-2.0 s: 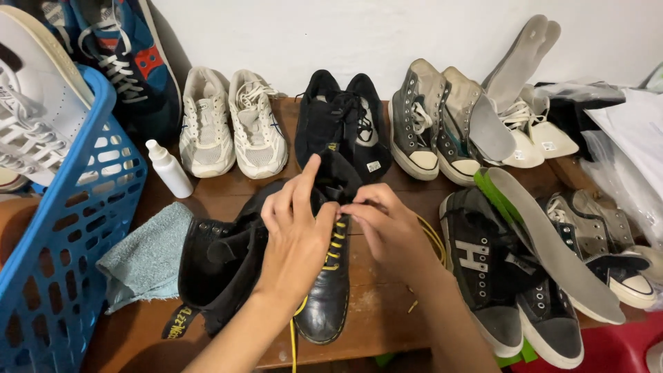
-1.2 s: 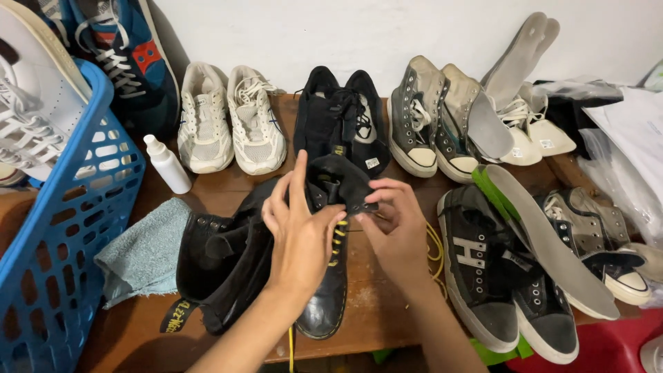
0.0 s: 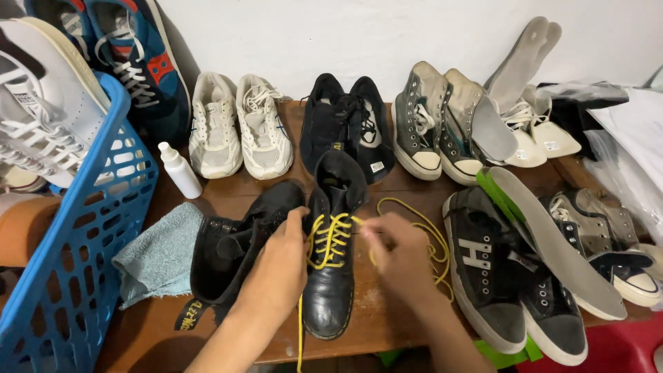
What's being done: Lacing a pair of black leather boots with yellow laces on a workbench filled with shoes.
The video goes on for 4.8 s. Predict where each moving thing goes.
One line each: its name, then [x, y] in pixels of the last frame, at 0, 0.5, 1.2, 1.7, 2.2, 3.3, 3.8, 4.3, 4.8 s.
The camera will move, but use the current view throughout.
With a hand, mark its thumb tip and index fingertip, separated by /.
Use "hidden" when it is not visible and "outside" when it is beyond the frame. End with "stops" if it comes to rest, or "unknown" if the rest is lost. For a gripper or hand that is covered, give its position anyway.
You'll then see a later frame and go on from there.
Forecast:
left hand: [300, 250]/[309, 213] [312, 253]/[318, 222] [313, 224]/[314, 225] [315, 226]/[316, 230] [305, 230]/[305, 232] [316, 282]/[307, 229] [316, 297]/[305, 233] [317, 295]/[306, 231] [316, 245]/[315, 223]
right hand: [370, 229]/[367, 230] [361, 235]/[360, 234] [363, 225]/[358, 232] [350, 241]/[351, 238] [371, 233]/[376, 235] [345, 266]/[353, 261] [351, 247]/[356, 253] [355, 236]/[360, 247] [356, 228]/[359, 225]

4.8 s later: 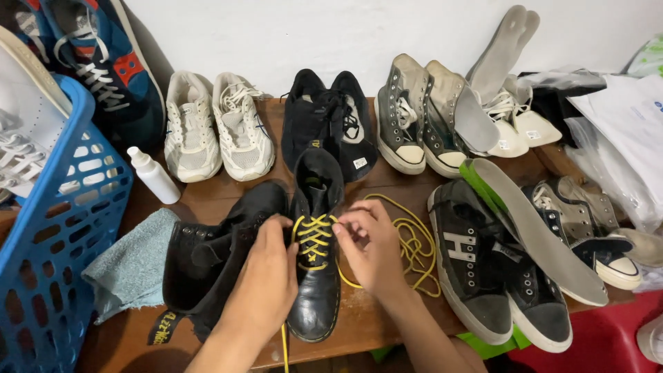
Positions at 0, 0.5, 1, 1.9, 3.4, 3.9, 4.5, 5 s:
black leather boot: [315, 247] [316, 246] [316, 248] [311, 246] [295, 239] [300, 246] stops
yellow boot lace: [314, 238] [322, 238] [320, 240] [311, 238] [300, 235] [311, 244] [312, 235] [314, 241]
left hand: [295, 247]/[293, 224] [312, 210]/[299, 184] [309, 211]/[298, 184] [286, 239]/[285, 249] [309, 293]/[311, 262] [357, 345]/[343, 341] [311, 277]/[309, 266] [289, 231]/[296, 242]
right hand: [336, 227]/[339, 224] [330, 236]/[328, 232] [331, 239]/[330, 234] [462, 198]/[464, 223] [463, 276]/[443, 278] [433, 203]/[420, 215] [348, 239]/[348, 221] [369, 229]/[356, 237]

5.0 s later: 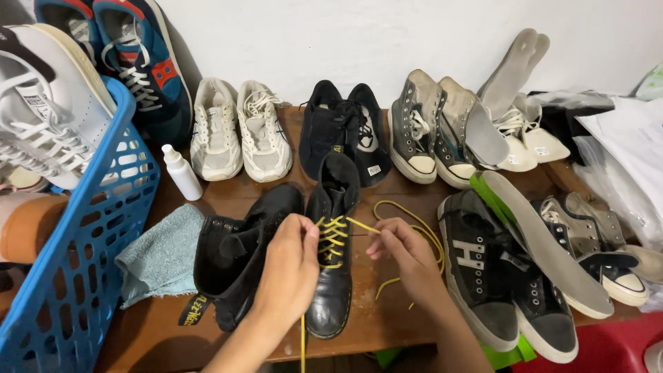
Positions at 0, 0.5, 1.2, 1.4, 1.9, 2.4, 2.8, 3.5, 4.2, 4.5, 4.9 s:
black leather boot: [333, 247] [333, 247] [333, 247] [333, 247] [333, 247] [333, 247] [323, 244] [320, 246] stops
yellow boot lace: [333, 238] [331, 238] [331, 236] [329, 240] [330, 243] [344, 246] [328, 242] stops
left hand: [310, 227]/[316, 238] [299, 238]/[309, 260] [339, 305]/[349, 320] [335, 326]/[349, 330] [363, 301]/[384, 289] [335, 254]/[341, 237] [327, 221]/[317, 203] [320, 222]/[317, 207] stops
right hand: [384, 230]/[370, 238] [445, 234]/[443, 259] [463, 232]/[447, 260] [450, 247]/[447, 258] [531, 352]/[535, 363] [392, 221]/[387, 206] [342, 212]/[337, 211] [336, 215]/[332, 213] [343, 209]/[337, 206] [340, 213]/[335, 211] [335, 214]/[332, 212]

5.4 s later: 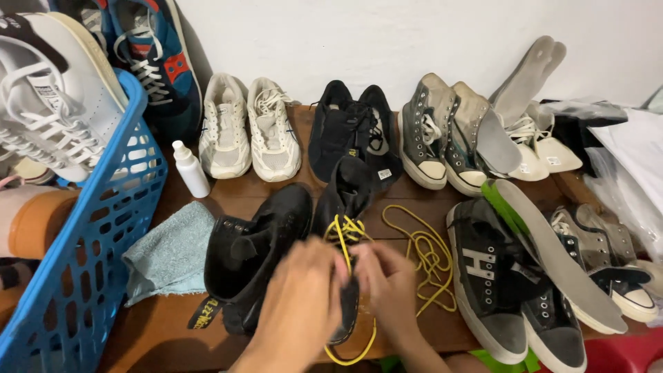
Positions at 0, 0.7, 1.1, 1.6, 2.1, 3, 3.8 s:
black leather boot: [342, 236] [342, 236] [342, 236] [342, 236] [342, 236] [342, 236] [354, 252]
yellow boot lace: [346, 234] [336, 243] [339, 235] [338, 237] [342, 247] [344, 243] [355, 239]
left hand: [331, 281]/[340, 287] [310, 263]/[295, 288] [329, 294]/[346, 253] [343, 307]/[361, 284] [306, 295]/[335, 265] [346, 245]/[353, 236] [356, 209]/[354, 214]
right hand: [360, 248]/[353, 257] [323, 319]/[330, 327] [334, 308]/[349, 311] [337, 317]/[348, 322] [438, 277]/[425, 275] [380, 228]/[374, 218] [385, 208]/[377, 205]

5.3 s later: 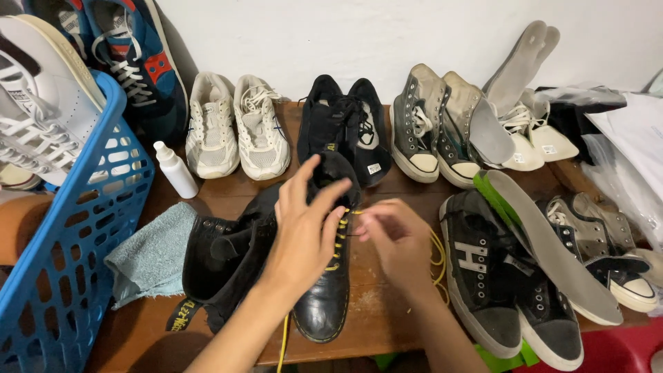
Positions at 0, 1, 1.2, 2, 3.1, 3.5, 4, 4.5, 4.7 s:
black leather boot: [328, 252] [326, 249] [326, 249] [325, 233] [323, 254] [320, 260] [324, 250] [330, 241] [330, 236]
left hand: [341, 213]/[343, 187] [308, 219]/[311, 228] [310, 221]/[312, 234] [367, 325]/[364, 330] [312, 252]/[327, 206] [308, 252]/[294, 204] [295, 300]/[292, 257] [346, 325]/[296, 255] [347, 321]/[295, 251]
right hand: [371, 214]/[368, 213] [386, 236]/[376, 233] [351, 229]/[348, 236] [403, 339]/[407, 300] [329, 175]/[345, 192] [320, 145]/[329, 165] [361, 177]/[360, 172] [312, 254]/[346, 217] [342, 257]/[346, 230]

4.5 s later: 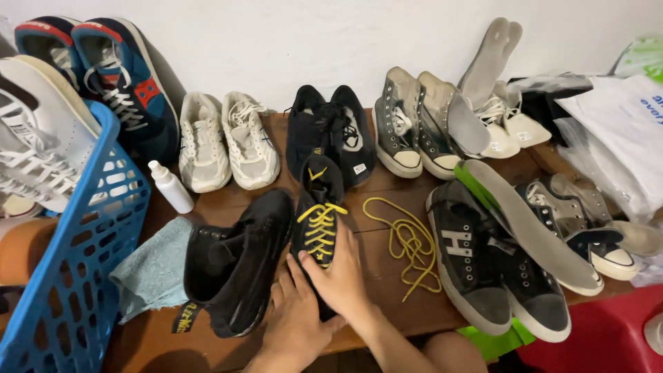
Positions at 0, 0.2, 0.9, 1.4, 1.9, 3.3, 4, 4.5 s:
black leather boot: [320, 238] [320, 234] [375, 242] [362, 244] [362, 249] [347, 225] [323, 238] [355, 238]
left hand: [344, 318]/[291, 257] [346, 314]/[290, 253] [299, 269]/[295, 222] [346, 297]/[343, 242] [333, 255]/[335, 240] [324, 247]/[316, 197] [299, 238]/[305, 203] [330, 256]/[324, 213]
right hand: [305, 253]/[334, 216] [334, 253]/[335, 227] [404, 238]/[419, 224] [380, 263]/[392, 276] [361, 289]/[377, 268] [376, 249]/[384, 195] [361, 270]/[367, 210] [382, 254]/[385, 204]

